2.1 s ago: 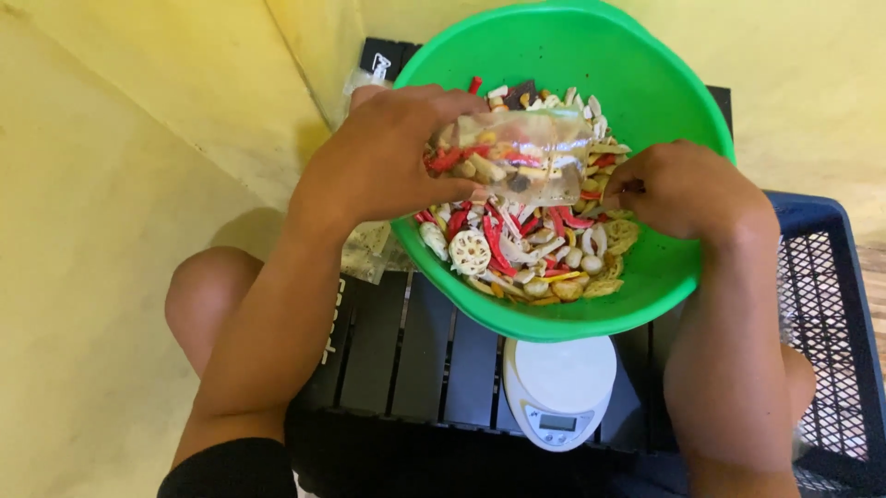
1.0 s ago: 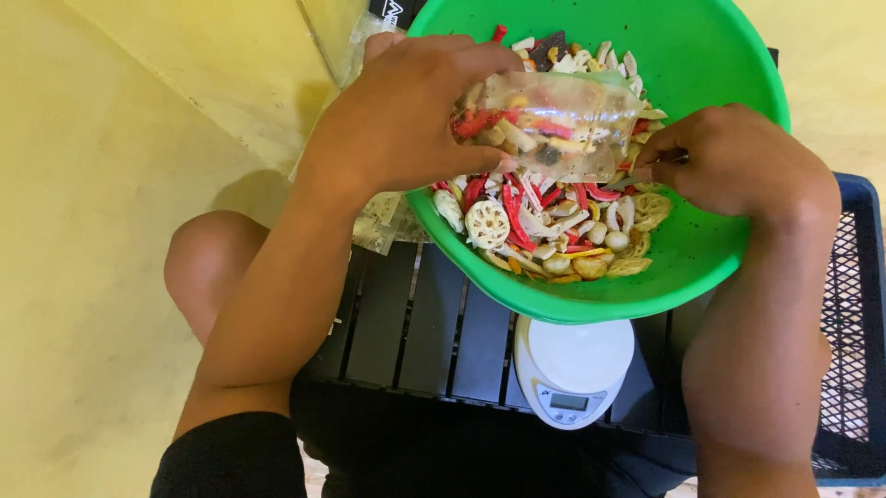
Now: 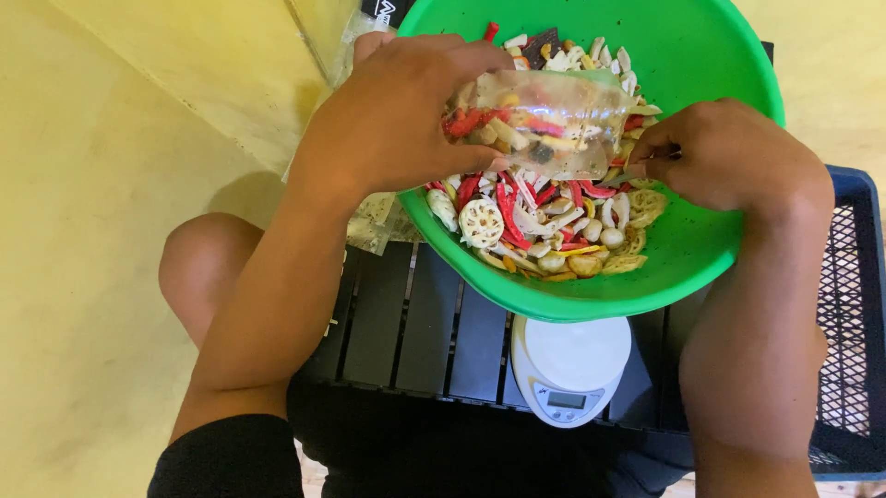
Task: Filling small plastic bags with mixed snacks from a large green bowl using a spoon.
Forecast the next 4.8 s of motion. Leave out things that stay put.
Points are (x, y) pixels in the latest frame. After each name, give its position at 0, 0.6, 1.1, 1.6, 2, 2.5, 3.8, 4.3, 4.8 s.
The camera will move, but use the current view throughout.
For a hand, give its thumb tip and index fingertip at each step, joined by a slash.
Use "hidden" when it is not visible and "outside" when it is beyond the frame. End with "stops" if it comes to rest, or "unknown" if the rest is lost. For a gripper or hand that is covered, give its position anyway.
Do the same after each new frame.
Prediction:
clear plastic snack bag: (534, 123) (536, 122) (534, 121) (534, 118) (527, 97) (505, 88) (504, 86) (502, 90) (506, 96)
metal spoon: (623, 169) (623, 168) (665, 137) (672, 101) (650, 144) (779, 130) (677, 225) (671, 154) (665, 83)
left hand: (498, 166)/(507, 71) (500, 163)/(506, 72) (496, 162)/(508, 66) (496, 159)/(507, 62) (501, 146)/(501, 49) (472, 136)/(475, 39) (474, 139)/(474, 37) (476, 140)/(473, 42) (479, 148)/(480, 54)
right hand: (654, 164)/(632, 173) (654, 163)/(630, 173) (710, 126)/(695, 122) (715, 98)/(705, 88) (669, 138)/(661, 137) (831, 101)/(859, 101) (701, 217)/(759, 205) (608, 209)/(608, 208) (707, 68)/(724, 61)

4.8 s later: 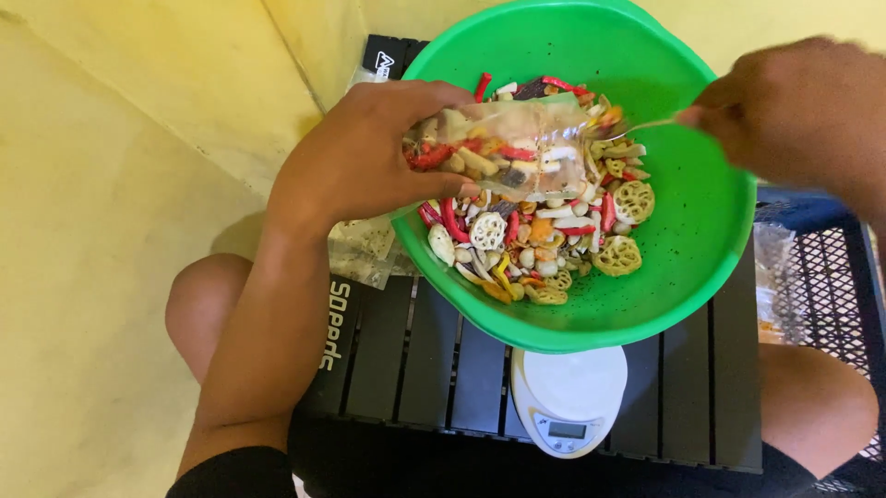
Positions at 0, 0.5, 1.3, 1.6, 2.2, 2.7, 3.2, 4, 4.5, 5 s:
clear plastic snack bag: (498, 147) (488, 146) (483, 140) (505, 157) (507, 140) (499, 183) (527, 186) (536, 166) (515, 139) (501, 144)
metal spoon: (645, 126) (628, 145) (599, 178) (649, 155) (634, 130) (663, 146) (673, 139) (615, 146) (610, 129) (651, 174)
left hand: (476, 193)/(474, 112) (460, 188)/(458, 104) (451, 184)/(451, 100) (483, 198)/(482, 116) (460, 184)/(492, 78) (469, 170)/(512, 133) (450, 94)/(500, 101) (506, 218)/(531, 106) (492, 188)/(491, 98) (483, 197)/(478, 105)
right hand: (682, 113)/(698, 106) (646, 131)/(650, 134) (623, 172)/(614, 175) (681, 158)/(682, 150) (649, 137)/(625, 118) (614, 162)/(645, 151) (647, 139)/(669, 148) (624, 148)/(614, 137) (667, 146)/(615, 125) (713, 167)/(705, 178)

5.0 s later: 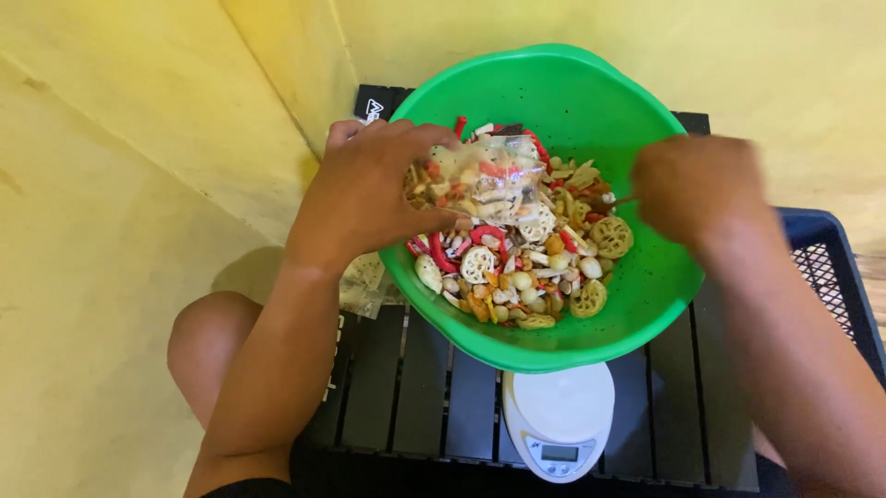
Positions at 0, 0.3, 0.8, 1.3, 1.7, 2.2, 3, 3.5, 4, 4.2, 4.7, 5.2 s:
clear plastic snack bag: (478, 180) (477, 180) (472, 176) (497, 175) (489, 171) (486, 173) (509, 183) (488, 166) (490, 170) (488, 170) (509, 193) (481, 157)
metal spoon: (623, 201) (566, 223) (609, 201) (612, 144) (599, 229) (581, 231) (578, 170) (618, 181) (567, 222) (574, 216) (591, 179) (584, 219)
left hand: (464, 228)/(455, 146) (459, 225)/(453, 150) (465, 225)/(449, 141) (487, 215)/(470, 145) (475, 211)/(461, 137) (480, 222)/(460, 142) (499, 229)/(489, 153) (478, 212)/(459, 138) (479, 218)/(465, 145) (481, 219)/(461, 141) (500, 237)/(484, 164) (472, 204)/(449, 130)
right hand: (677, 192)/(673, 203) (586, 221)/(568, 233) (631, 198)/(630, 199) (636, 139)/(633, 141) (631, 218)/(602, 224) (600, 231)/(584, 233) (594, 169)/(591, 165) (651, 173)/(630, 168) (582, 225)/(572, 221) (597, 212)/(585, 207) (612, 183)/(606, 172) (671, 182)/(644, 176)

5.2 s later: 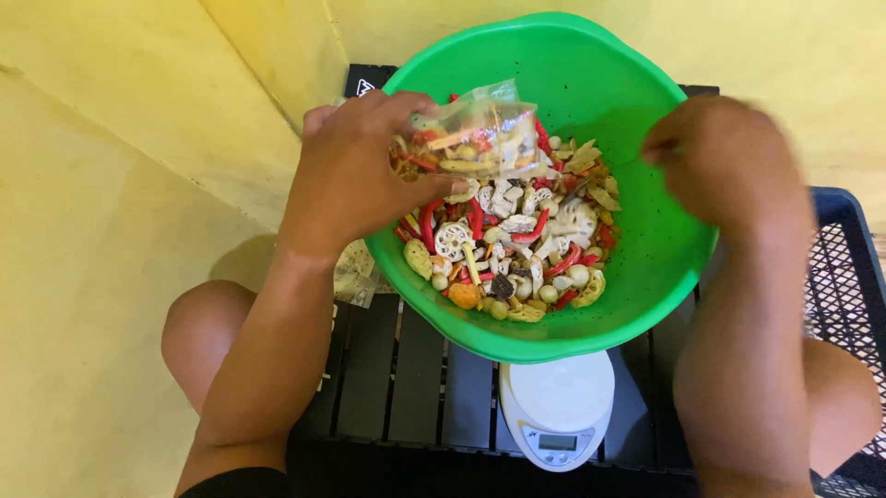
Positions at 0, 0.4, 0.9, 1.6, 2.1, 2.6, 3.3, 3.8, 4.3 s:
clear plastic snack bag: (468, 138) (473, 149) (470, 150) (499, 170) (501, 148) (491, 162) (500, 163) (439, 154) (458, 165)
metal spoon: (580, 202) (577, 229) (573, 207) (590, 156) (573, 142) (584, 140) (570, 148) (592, 194) (567, 220)
left hand: (459, 188)/(433, 109) (460, 199)/(444, 127) (462, 202)/(442, 122) (490, 210)/(472, 144) (500, 198)/(476, 109) (482, 205)/(458, 134) (497, 205)/(479, 138) (433, 200)/(417, 129) (452, 212)/(439, 131)
right hand: (673, 161)/(645, 155) (598, 227)/(589, 240) (589, 210)/(578, 199) (608, 156)/(604, 149) (585, 147)/(581, 141) (629, 141)/(613, 135) (592, 165)/(583, 158) (646, 199)/(589, 191) (596, 219)/(585, 227)

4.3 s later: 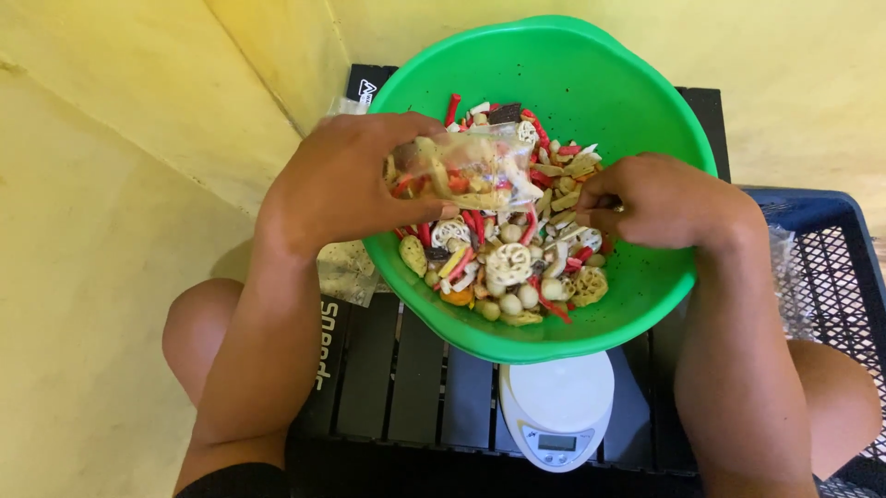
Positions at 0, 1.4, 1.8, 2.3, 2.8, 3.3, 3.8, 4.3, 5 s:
clear plastic snack bag: (460, 166) (486, 146) (451, 137) (464, 163) (471, 166) (460, 167) (495, 165) (490, 149) (477, 175)
metal spoon: (568, 221) (602, 137) (632, 109) (587, 165) (553, 208) (601, 185) (575, 137) (575, 156) (622, 124)
left hand: (454, 213)/(441, 132) (471, 194)/(459, 109) (437, 184)/(419, 105) (455, 207)/(449, 135) (462, 211)/(454, 136) (449, 216)/(439, 132) (483, 214)/(467, 131) (476, 196)/(460, 117) (459, 217)/(451, 145)
right hand: (596, 220)/(586, 228) (617, 136)/(632, 141) (685, 113)/(685, 101) (619, 161)/(580, 148) (560, 201)/(563, 213) (632, 181)/(625, 177) (592, 132)/(593, 130) (599, 159)/(589, 152) (672, 130)/(664, 120)

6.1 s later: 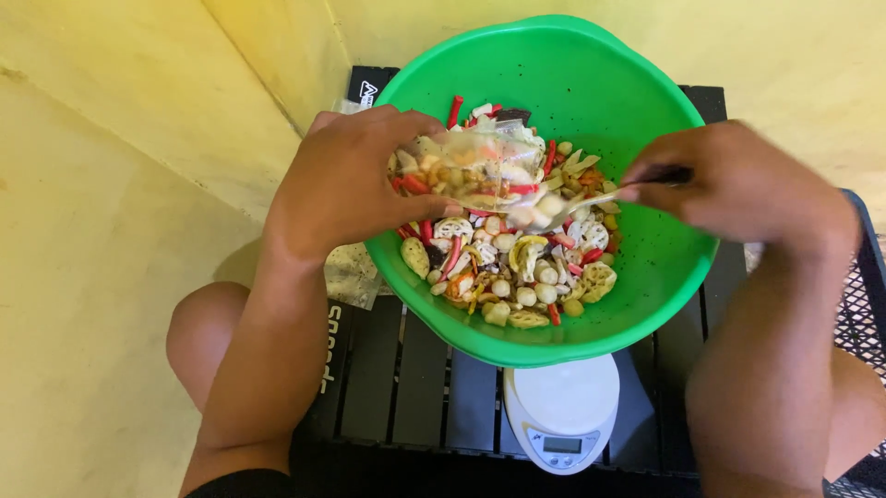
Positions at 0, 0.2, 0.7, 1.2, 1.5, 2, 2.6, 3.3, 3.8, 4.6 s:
clear plastic snack bag: (467, 169) (482, 178) (493, 151) (470, 152) (462, 157) (471, 167) (463, 159) (493, 183) (475, 172) (477, 176)
metal spoon: (602, 198) (640, 169) (616, 150) (642, 131) (630, 137) (612, 163) (588, 197) (591, 171) (555, 232) hidden
left hand: (457, 216)/(440, 132) (468, 221)/(455, 140) (482, 201)/(461, 117) (463, 209)/(438, 119) (450, 199)/(433, 130) (468, 208)/(447, 129) (456, 206)/(441, 130) (479, 231)/(471, 147) (463, 216)/(450, 137) (462, 219)/(451, 142)
right hand: (626, 197)/(625, 192) (680, 168)/(682, 164) (670, 151)/(664, 148) (696, 141)/(687, 130) (663, 132)/(650, 131) (557, 199)/(582, 197) (610, 197)/(598, 186) (620, 171)/(611, 165) (580, 220)/(557, 226) (611, 176)/(618, 186)

